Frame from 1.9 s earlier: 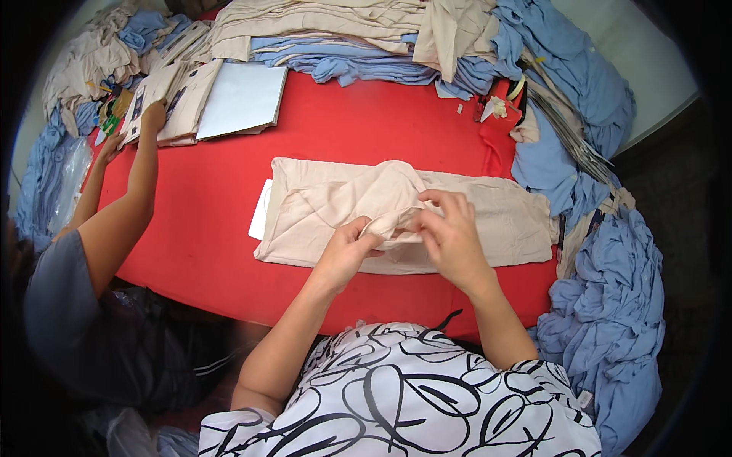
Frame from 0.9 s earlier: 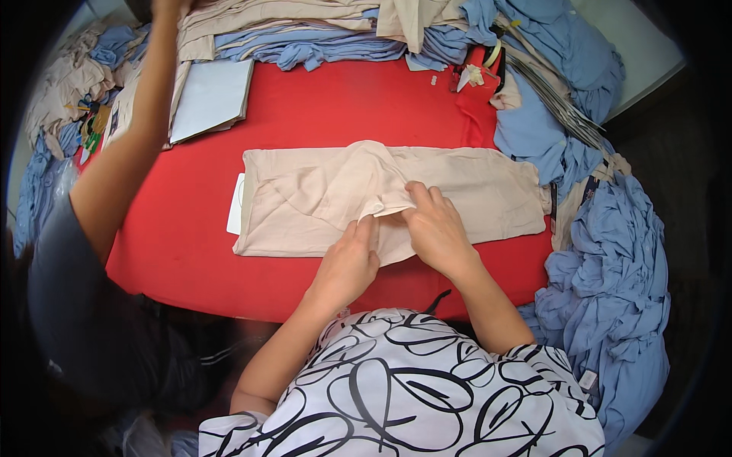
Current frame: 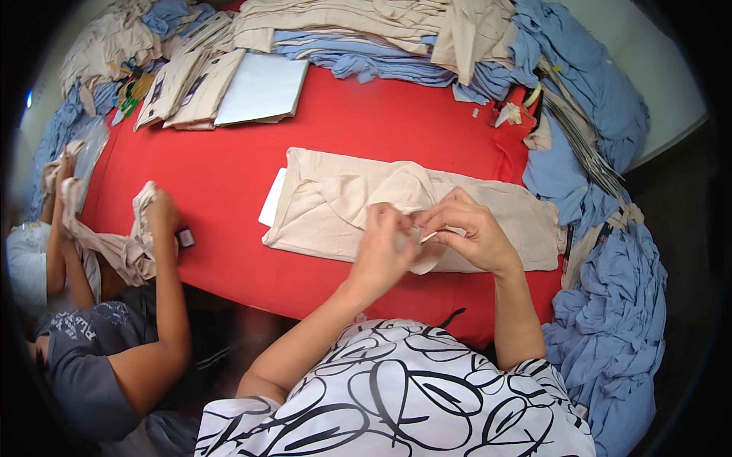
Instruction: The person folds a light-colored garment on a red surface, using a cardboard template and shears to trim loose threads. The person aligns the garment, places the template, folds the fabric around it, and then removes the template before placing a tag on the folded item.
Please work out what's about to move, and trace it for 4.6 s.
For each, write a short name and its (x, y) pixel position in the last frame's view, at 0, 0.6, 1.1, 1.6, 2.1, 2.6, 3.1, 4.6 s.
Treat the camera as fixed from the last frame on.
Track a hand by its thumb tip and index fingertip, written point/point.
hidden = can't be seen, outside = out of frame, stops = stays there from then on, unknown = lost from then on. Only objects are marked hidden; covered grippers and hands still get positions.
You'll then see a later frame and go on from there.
beige garment with hang tag: (406, 211) (402, 212) (410, 208) (412, 214) (414, 214) (415, 214) (415, 216) (421, 217)
left hand: (411, 240)/(409, 213) (378, 228)/(377, 219) (369, 194)/(365, 186) (365, 194)/(367, 192) (371, 199)/(368, 198) (369, 198)/(369, 196) stops
right hand: (436, 237)/(431, 231) (461, 174)/(458, 171) (396, 199)/(395, 195) (375, 198)/(377, 194) (378, 195)/(379, 200) (376, 196)/(374, 200) stops

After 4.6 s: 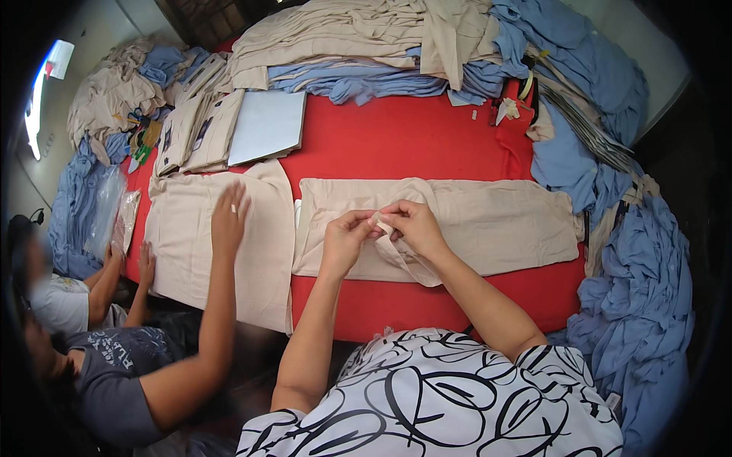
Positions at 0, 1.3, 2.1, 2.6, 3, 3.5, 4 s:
small thread shears: (493, 114) (493, 114) (493, 114) (493, 114) (493, 114) (486, 109) (464, 218)
left hand: (374, 218)/(377, 215) (374, 219)/(373, 216) (379, 219)/(376, 217) (381, 219)/(375, 214) (374, 232)/(369, 226) (365, 271)/(366, 267) (426, 235)/(424, 230)
right hand: (385, 214)/(383, 216) (384, 216)/(383, 218) (385, 216)/(386, 217) (386, 216)/(387, 214) (394, 199)/(398, 197) (478, 119)/(489, 109) (467, 226)/(460, 220)

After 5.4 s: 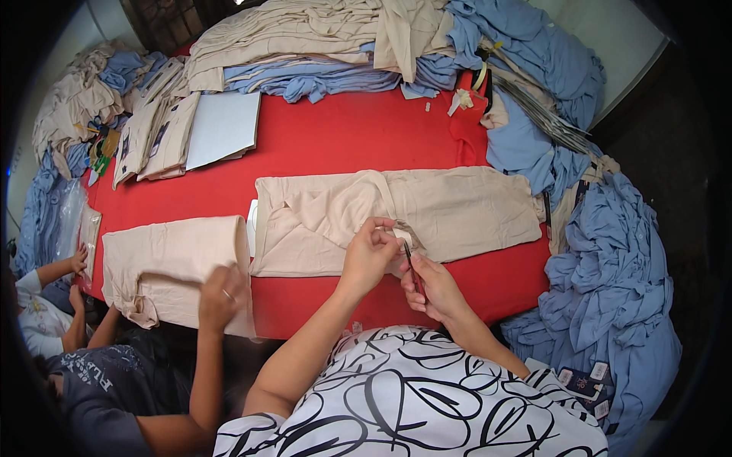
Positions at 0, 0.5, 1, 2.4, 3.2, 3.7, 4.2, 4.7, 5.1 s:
small thread shears: (412, 264) (411, 265) (410, 266) (413, 262) (414, 260) (430, 111) stops
left hand: (399, 241)/(392, 227) (399, 237)/(393, 226) (398, 237)/(394, 226) (400, 236)/(395, 226) (399, 240)/(395, 232) (381, 249)/(376, 241) (373, 258)/(364, 248) (360, 247)/(354, 233) (357, 240)/(354, 233)
right hand: (416, 253)/(404, 269) (413, 252)/(406, 267) (415, 251)/(406, 266) (417, 248)/(409, 264) (414, 251)/(408, 267) (431, 119)/(439, 109) (417, 252)/(406, 252) (421, 252)/(417, 242) (436, 230)/(430, 230)

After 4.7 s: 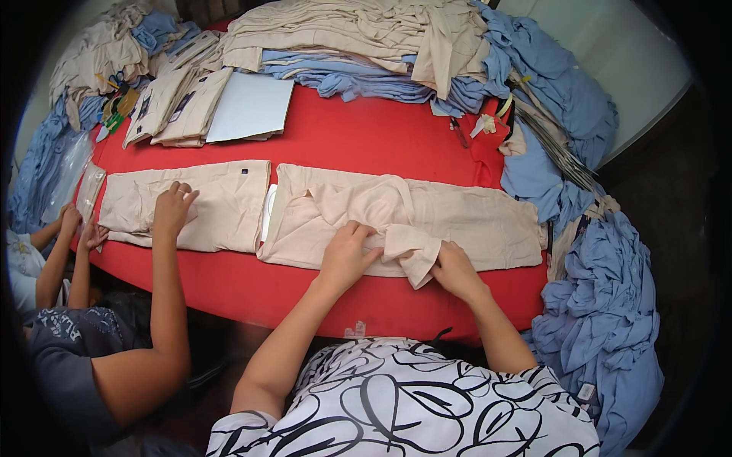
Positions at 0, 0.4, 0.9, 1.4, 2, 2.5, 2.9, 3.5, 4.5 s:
left hand: (373, 248)/(369, 233) (372, 240)/(370, 233) (361, 214)/(359, 206) (359, 204)/(356, 193) (357, 200)/(356, 195) (361, 202)/(359, 200) (362, 200)/(359, 199) (353, 232)/(350, 225) (345, 250)/(335, 255)
right hand: (430, 261)/(427, 251) (451, 240)/(445, 239) (409, 206)/(401, 200) (386, 205)/(387, 202) (366, 201)/(370, 199) (370, 200)/(370, 203) (367, 198)/(369, 197) (405, 249)/(419, 230) (423, 264)/(422, 255)

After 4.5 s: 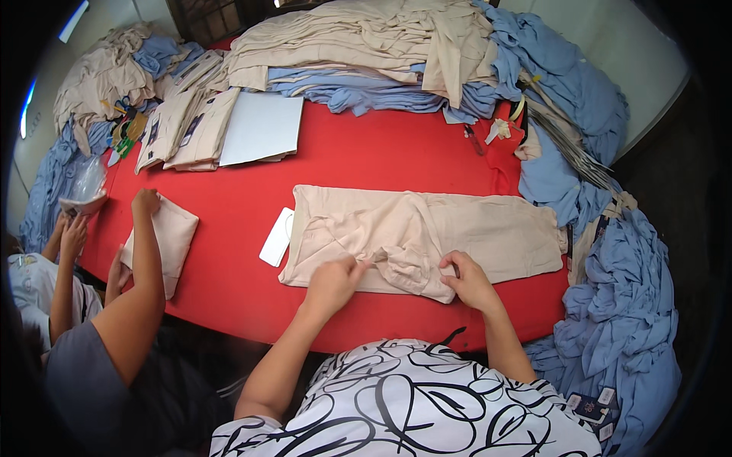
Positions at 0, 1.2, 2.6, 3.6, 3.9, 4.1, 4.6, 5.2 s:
beige garment with hang tag: (421, 242) (419, 239) (408, 236) (351, 236) (367, 235) (403, 220) (398, 216) (386, 199)
left hand: (366, 269)/(357, 273) (326, 259)/(326, 232) (444, 254)/(437, 232) (311, 227)/(296, 228) (337, 255)/(327, 263) (376, 259)/(366, 264) (349, 241)/(334, 237) (341, 227)/(333, 228)
right hand: (445, 277)/(443, 269) (401, 267)/(399, 248) (501, 242)/(510, 238) (406, 215)/(410, 187) (381, 215)/(378, 189) (366, 235)/(355, 210) (379, 276)/(373, 243) (430, 264)/(442, 241)

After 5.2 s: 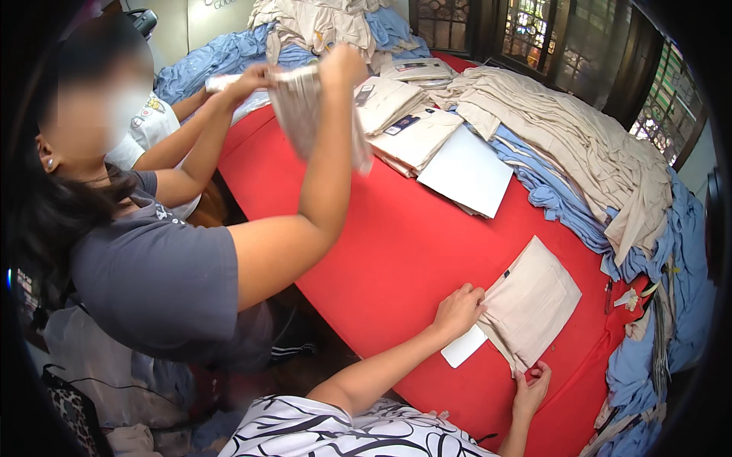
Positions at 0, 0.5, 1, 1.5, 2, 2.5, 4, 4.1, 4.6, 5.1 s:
beige garment with hang tag: (528, 306) (530, 309) (527, 305) (527, 306) (527, 307) (526, 306) (525, 304) (527, 308) (563, 336) (504, 342)
left hand: (485, 306)/(477, 301) (484, 317)/(483, 310) (483, 318)/(477, 318) (482, 320)/(477, 318) (483, 320)/(480, 317) (483, 313)/(477, 318) (473, 316)/(466, 305) (475, 314)/(474, 301) (536, 284)/(546, 274) (509, 269)/(511, 264)
right hand: (516, 376)/(537, 364) (533, 364)/(535, 361) (538, 363)/(540, 356) (535, 361)/(535, 356) (534, 357)/(532, 363) (532, 357)/(529, 365) (526, 360)/(536, 362) (532, 362)/(541, 354) (614, 345)/(616, 338) (560, 321)/(561, 316)

